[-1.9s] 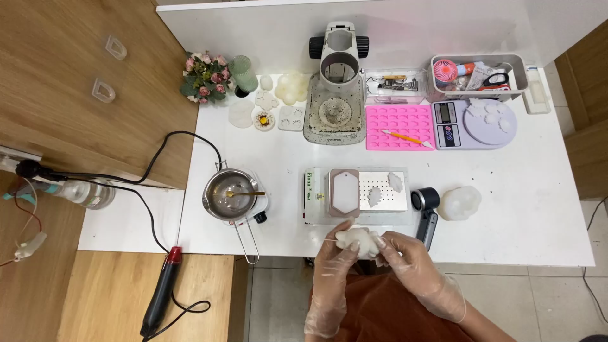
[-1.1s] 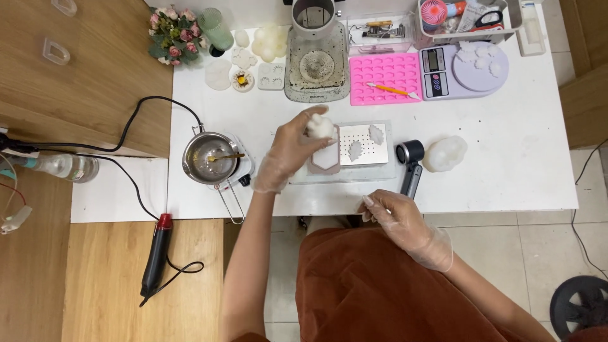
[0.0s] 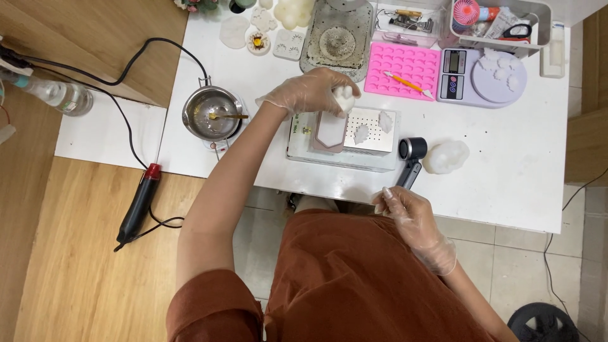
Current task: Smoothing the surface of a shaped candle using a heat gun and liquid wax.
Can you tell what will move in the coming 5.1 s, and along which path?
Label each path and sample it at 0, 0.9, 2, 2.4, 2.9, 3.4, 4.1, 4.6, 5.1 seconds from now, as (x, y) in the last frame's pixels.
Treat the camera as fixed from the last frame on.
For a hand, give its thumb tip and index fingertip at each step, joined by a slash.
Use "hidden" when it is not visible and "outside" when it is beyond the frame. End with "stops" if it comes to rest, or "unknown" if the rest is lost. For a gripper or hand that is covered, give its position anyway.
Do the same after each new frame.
white figurine candle: (344, 98) (346, 103) (351, 101) (347, 100) (355, 95) (356, 91) (356, 85) stops
left hand: (342, 121)/(357, 97) (340, 127)/(357, 105) (350, 123)/(359, 103) (346, 124)/(355, 93) (347, 148)/(312, 113) (348, 151)/(316, 116) stops
right hand: (386, 197)/(375, 202) (379, 198)/(370, 205) (373, 144)/(378, 125) (354, 101)/(356, 91) (363, 94)/(366, 90) (365, 89)/(367, 88) (363, 85)/(367, 85) (360, 84)/(364, 80) (356, 82)/(360, 73)

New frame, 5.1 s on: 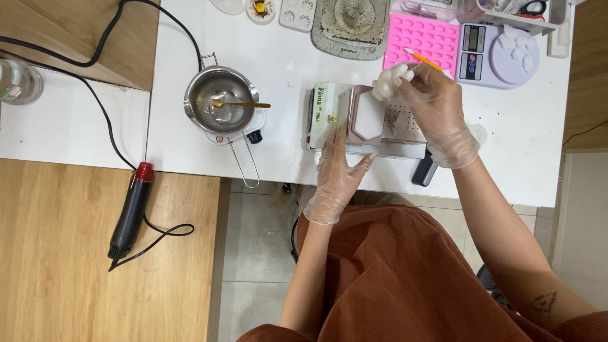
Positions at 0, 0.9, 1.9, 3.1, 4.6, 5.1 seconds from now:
white figurine candle: (390, 82) (386, 90) (398, 103) (474, 121) (456, 123) (380, 82)
hexagonal mold with white wax: (368, 116) (368, 116) (369, 117) (349, 100) (366, 114) (363, 108)
left hand: (376, 156)/(343, 119) (375, 156)/(343, 122) (379, 156)/(356, 74) (387, 137)/(386, 102) (380, 142)/(362, 84) (384, 124)/(333, 79)
right hand: (396, 81)/(397, 69) (398, 87)/(395, 73) (421, 92)/(416, 97) (504, 115)/(490, 118) (486, 115)/(471, 122) (395, 67)/(389, 65)

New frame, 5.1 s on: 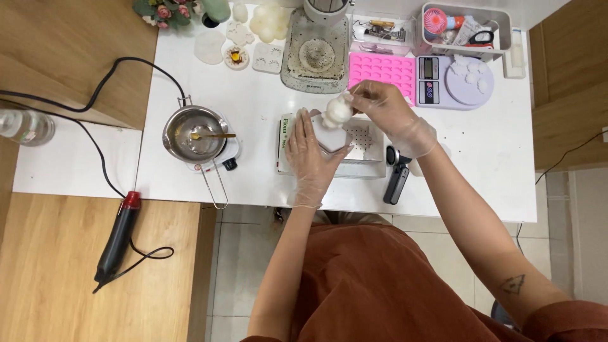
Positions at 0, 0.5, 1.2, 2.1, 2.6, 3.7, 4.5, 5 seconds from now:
white figurine candle: (337, 111) (328, 102) (328, 105) (333, 103) (337, 106) (340, 108) (344, 103) (353, 124)
left hand: (351, 147)/(303, 111) (345, 151)/(295, 116) (344, 151)/(296, 116) (358, 148)/(317, 99) (352, 153)/(321, 105) (345, 161)/(326, 112) (345, 163)/(331, 112) (356, 139)/(351, 113)
right hand: (347, 99)/(344, 98) (333, 95)/(336, 89) (334, 98)/(333, 88) (339, 96)/(336, 86) (345, 98)/(341, 90) (344, 102)/(343, 94) (350, 91)/(348, 90) (358, 103)/(350, 108)

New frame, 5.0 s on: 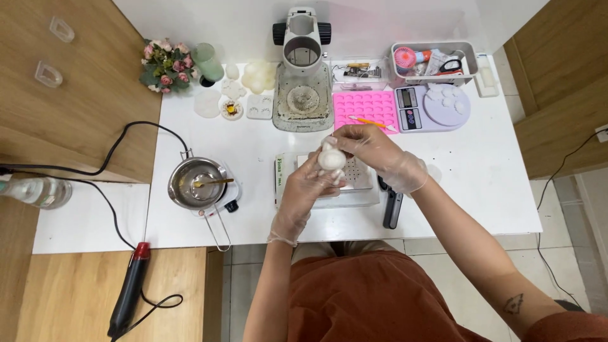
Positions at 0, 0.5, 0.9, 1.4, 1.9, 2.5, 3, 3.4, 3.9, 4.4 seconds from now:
white figurine candle: (332, 159) (271, 232) (206, 256) (217, 230) (226, 225) (222, 226) (227, 227) (228, 226) (226, 227) (220, 226)
small gold spoon: (214, 181) (214, 181) (199, 190) (186, 174) (184, 173) (185, 187) (183, 188) (193, 173) stops
left hand: (336, 172)/(330, 148) (270, 234)/(280, 220) (200, 257)/(205, 249) (216, 229)/(223, 220) (229, 223)/(233, 218) (225, 224)/(231, 220) (229, 226)/(234, 222) (231, 226)/(233, 220) (229, 226)/(233, 223) (222, 225)/(227, 219)
right hand: (332, 140)/(327, 145) (275, 189)/(270, 185) (222, 186)/(231, 185) (200, 167)/(195, 169) (204, 165)/(206, 167) (206, 177)/(209, 179) (203, 173)/(207, 177) (210, 161)/(216, 166) stops

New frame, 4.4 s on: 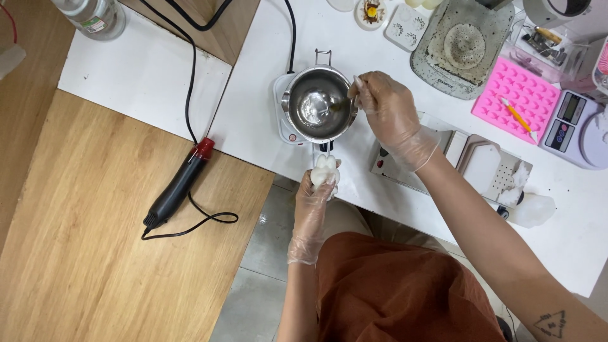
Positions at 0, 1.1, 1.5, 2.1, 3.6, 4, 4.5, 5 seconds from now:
white figurine candle: (325, 173) (323, 173) (325, 170) (325, 170) (324, 173) (324, 174) (305, 175) (296, 183)
left hand: (332, 175)/(333, 166) (332, 176)/(331, 166) (332, 176)/(331, 166) (335, 174)/(333, 169) (332, 179)/(330, 169) (331, 176)/(331, 167) (306, 170)/(305, 162) (282, 194)/(279, 166)
right hand: (352, 85)/(351, 95) (347, 85)/(342, 94) (354, 82)/(356, 90) (355, 75)/(356, 82) (348, 75)/(346, 83) (338, 87)/(335, 96) (357, 67)/(347, 84) (357, 83)/(350, 90)

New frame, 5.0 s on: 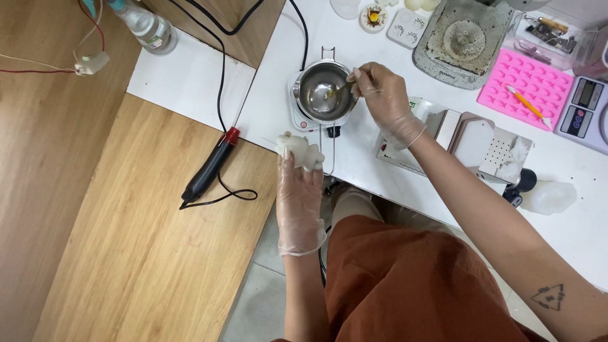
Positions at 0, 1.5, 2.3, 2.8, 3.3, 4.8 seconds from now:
white figurine candle: (300, 152) (410, 165) (375, 143) (330, 132) (322, 122) (323, 119)
small gold spoon: (340, 88) (338, 105) stops
orange sculpting tool with white tips: (529, 106) (508, 114) (573, 88) (390, 130) (365, 117) (359, 108)
left hand: (287, 157)/(288, 140) (400, 154)/(385, 132) (360, 139)/(368, 128) (316, 132)/(322, 124) (307, 121)/(316, 112) (309, 117)/(316, 109)
right hand: (356, 71)/(351, 79) (508, 125)/(517, 119) (550, 83)/(550, 85) (369, 133)/(373, 131) (346, 125)/(359, 121) (341, 116)/(352, 116)

